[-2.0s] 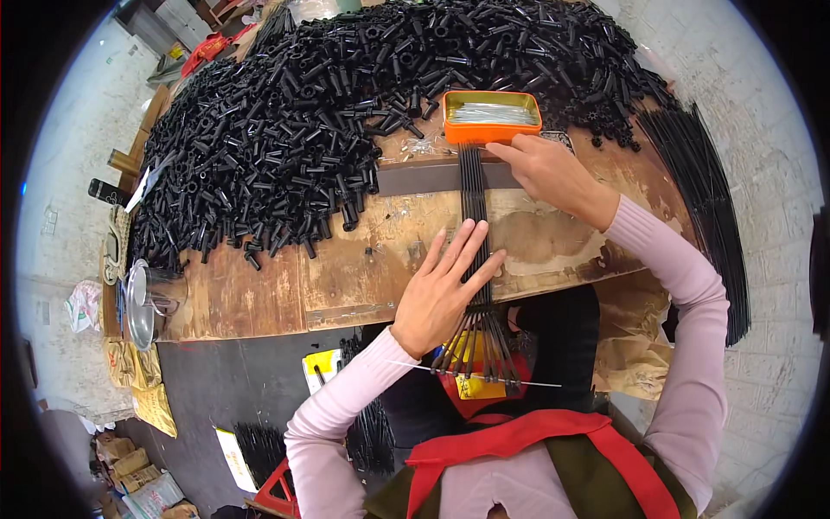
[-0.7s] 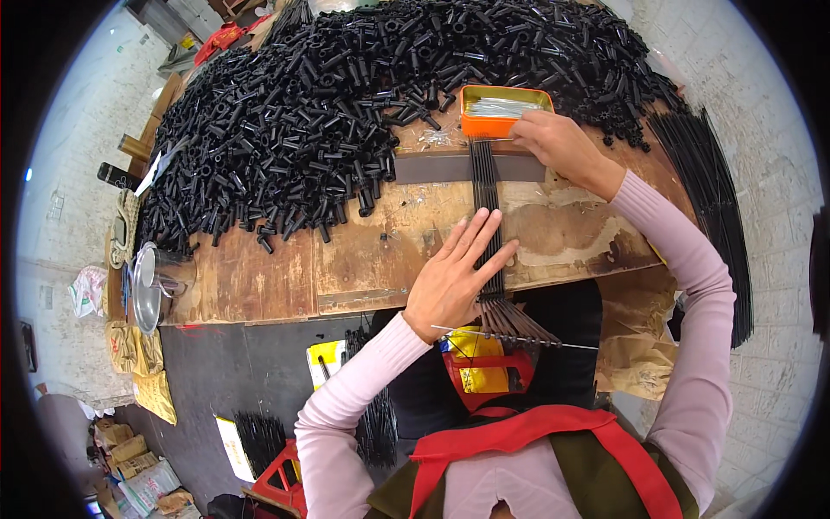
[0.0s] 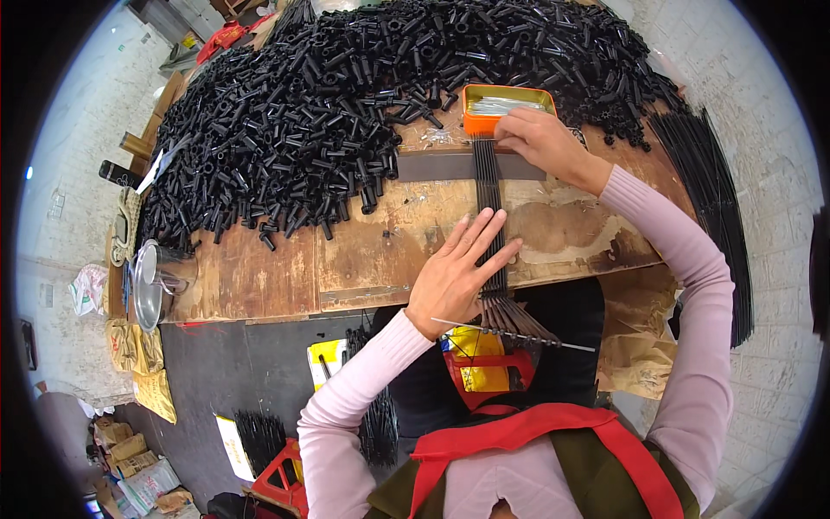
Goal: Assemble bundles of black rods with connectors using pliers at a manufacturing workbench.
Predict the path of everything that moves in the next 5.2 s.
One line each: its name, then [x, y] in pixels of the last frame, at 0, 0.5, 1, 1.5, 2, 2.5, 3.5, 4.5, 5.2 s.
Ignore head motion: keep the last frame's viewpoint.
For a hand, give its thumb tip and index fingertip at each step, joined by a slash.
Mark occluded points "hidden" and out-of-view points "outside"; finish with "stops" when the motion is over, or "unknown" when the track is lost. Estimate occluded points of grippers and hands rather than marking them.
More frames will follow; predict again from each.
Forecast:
bundle of black rods: [492, 259] [493, 277] [494, 297] [495, 316] stops
thin silver wire: hidden [511, 108] [503, 151] [502, 149] [504, 150] [498, 150] [490, 151] [476, 152] [473, 153]
right hand: [508, 139]/[502, 133] [516, 101]/[510, 99] [531, 160]/[510, 147] [532, 159]/[511, 147] [522, 151]/[518, 146] [525, 151]/[516, 146] [517, 154]/[508, 146] [508, 153]/[504, 146] [510, 150]/[498, 148]

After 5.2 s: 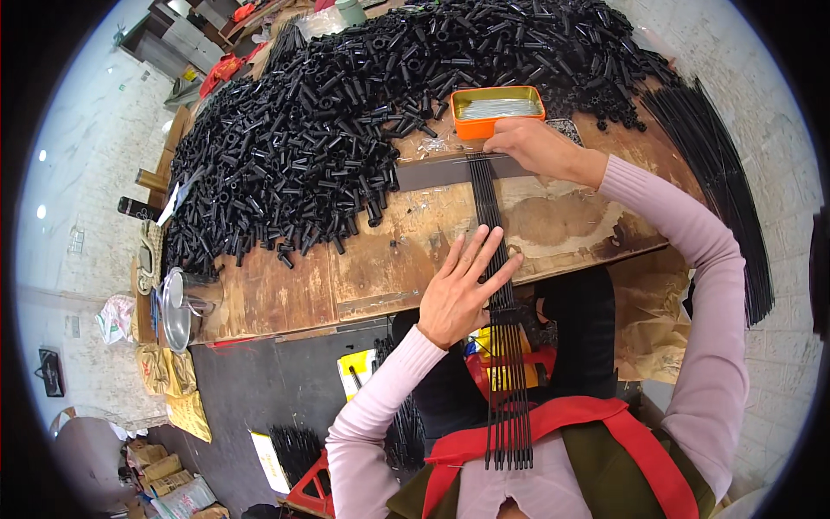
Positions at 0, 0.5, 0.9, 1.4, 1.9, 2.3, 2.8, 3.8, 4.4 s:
bundle of black rods: [502, 311] [500, 310] [499, 310] [498, 309] [537, 189] [568, 314] [578, 363] [516, 327] [515, 322]
thin silver wire: hidden hidden hidden [481, 431] [509, 435] [533, 436] [564, 437] hidden [503, 306]
thin silver wire: [467, 157] [462, 157] [465, 156] [472, 158] hidden hidden hidden hidden [500, 300]
right hand: [502, 149]/[490, 149] [502, 153]/[491, 149] [507, 148]/[499, 143] [559, 285]/[511, 223] [570, 239]/[527, 229] unknown

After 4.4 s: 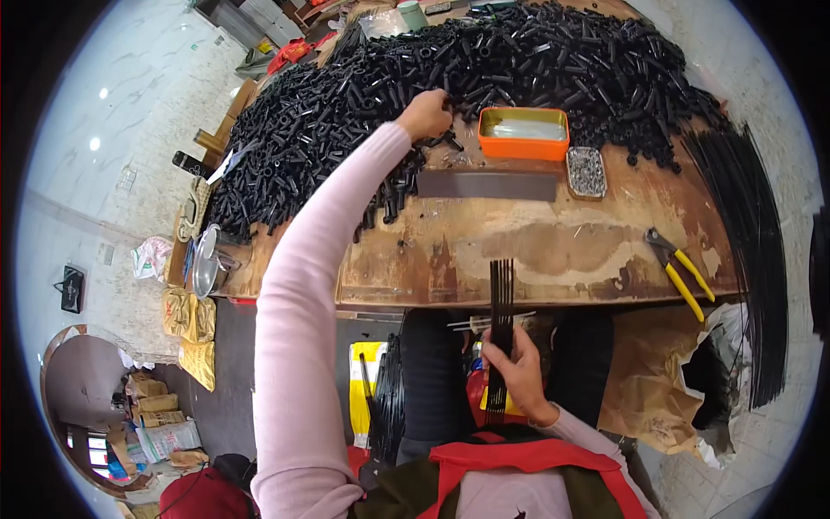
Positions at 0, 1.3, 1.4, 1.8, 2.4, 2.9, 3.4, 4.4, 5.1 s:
bundle of black rods: [501, 344] [472, 482] [471, 482] [468, 485] stops
thin silver wire: [493, 326] [442, 394] [445, 394] [450, 392] [461, 392] [457, 394] [455, 394] [454, 392] [454, 399]
thin silver wire: [492, 319] [442, 387] [445, 387] [448, 385] [460, 384] [458, 386] [457, 386] [450, 386] [453, 392]
short black plastic connector: [446, 104] [386, 346] [385, 347] [366, 351] [417, 380] [419, 384] [418, 381] [421, 390] [429, 387]
long black plastic connector: hidden [372, 369] [374, 371] [363, 377] [385, 396] [386, 399] [385, 395] [388, 412] [393, 410]
left hand: [446, 117]/[445, 105] [384, 351]/[390, 345] [386, 350]/[390, 345] [367, 355]/[370, 348] [411, 388]/[421, 379] [410, 391]/[423, 369] [413, 389]/[420, 376] [418, 409]/[414, 398] [423, 408]/[423, 381]
right hand: [486, 346]/[488, 336] [447, 428]/[448, 421] [448, 428]/[449, 420] [442, 428]/[443, 421] [452, 427]/[450, 417] [447, 428]/[448, 421] stops

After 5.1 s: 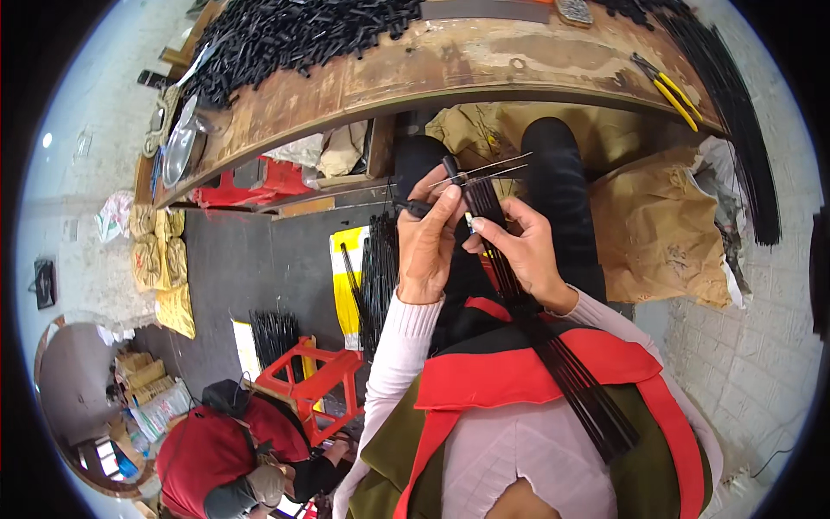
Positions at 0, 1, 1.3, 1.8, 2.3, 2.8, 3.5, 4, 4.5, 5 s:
thin silver wire: [485, 178] [485, 172] [482, 174] [483, 175] [482, 175] [476, 181] [470, 181] stops
thin silver wire: [482, 169] [481, 164] [480, 166] [480, 167] [479, 169] [471, 175] [466, 176] [464, 174] stops
long black plastic connector: [414, 208] [415, 201] [415, 202] [414, 201] [423, 200] [420, 204] [405, 139] [424, 135] [433, 139] [433, 137]
left hand: [451, 191]/[445, 170] [453, 188]/[457, 172] [454, 187]/[458, 174] [452, 185]/[461, 172] [451, 187]/[468, 177] [447, 192]/[462, 184] [443, 130]/[471, 118] [436, 151]/[436, 141] [436, 152]/[436, 138] [434, 150]/[436, 134]
right hand: [478, 221]/[478, 217] [478, 217]/[478, 215] [480, 213]/[475, 203] [480, 213]/[474, 205] [483, 212]/[473, 206] [483, 216]/[471, 208] [474, 221]/[458, 204] [473, 217]/[456, 197] stops

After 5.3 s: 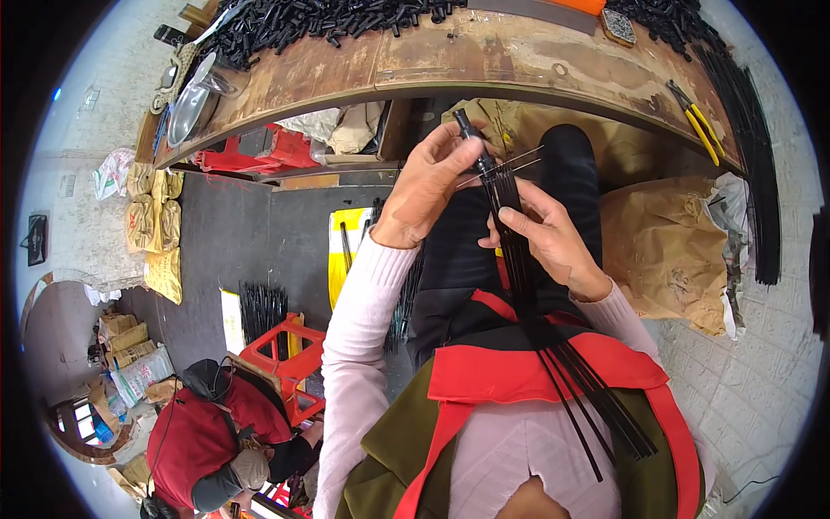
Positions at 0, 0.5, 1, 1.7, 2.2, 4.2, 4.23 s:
long black plastic connector: [467, 128] [468, 125] [475, 131] [461, 141] [458, 140] [456, 150] [456, 150]
left hand: [477, 139]/[485, 122] [475, 144]/[472, 132] [477, 154]/[474, 134] [476, 162]/[449, 139] [470, 160]/[451, 141] [468, 194]/[431, 132] [468, 194]/[430, 132]
right hand: [503, 211]/[486, 186] [501, 210]/[485, 187] [505, 210]/[488, 187] [496, 214]/[481, 190] [496, 215]/[479, 188] [490, 219]/[476, 199] [490, 219]/[475, 199]

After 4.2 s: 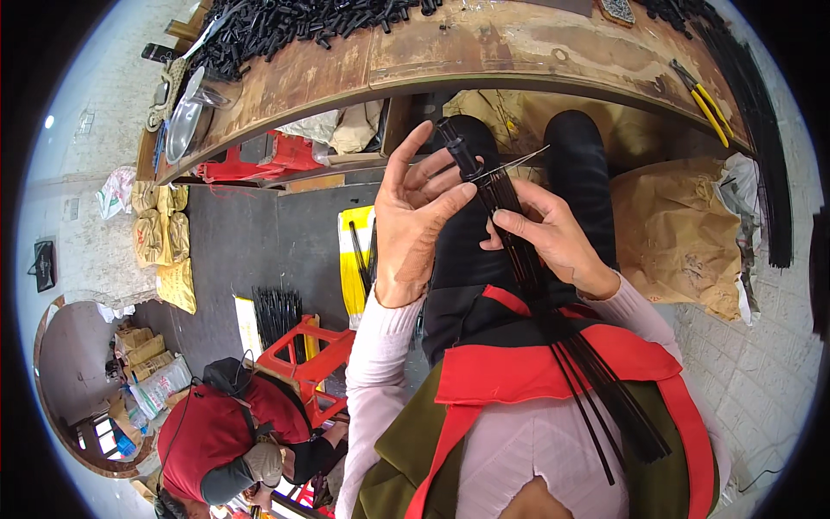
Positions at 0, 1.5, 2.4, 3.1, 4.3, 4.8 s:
bundle of black rods: [541, 306] [541, 302] [540, 304] [540, 304] [521, 254] [499, 238]
thin silver wire: [508, 166] [501, 173] [501, 166] [500, 166] [508, 163] [492, 147]
thin silver wire: [506, 163] [493, 172] [493, 163] [494, 165] [504, 157] [489, 143]
long black plastic connector: [458, 147] [464, 142] [461, 136] [461, 139] [452, 129] [446, 121]
left hand: [474, 192]/[430, 129] [465, 164]/[465, 136] [486, 191]/[438, 135] [475, 182]/[435, 136] [475, 187]/[464, 150] [464, 168]/[464, 136]
right hand: [498, 215]/[482, 196] [502, 216]/[487, 205] [501, 205]/[484, 186] [500, 209]/[484, 191] [501, 207]/[492, 190] [494, 189]/[490, 185]

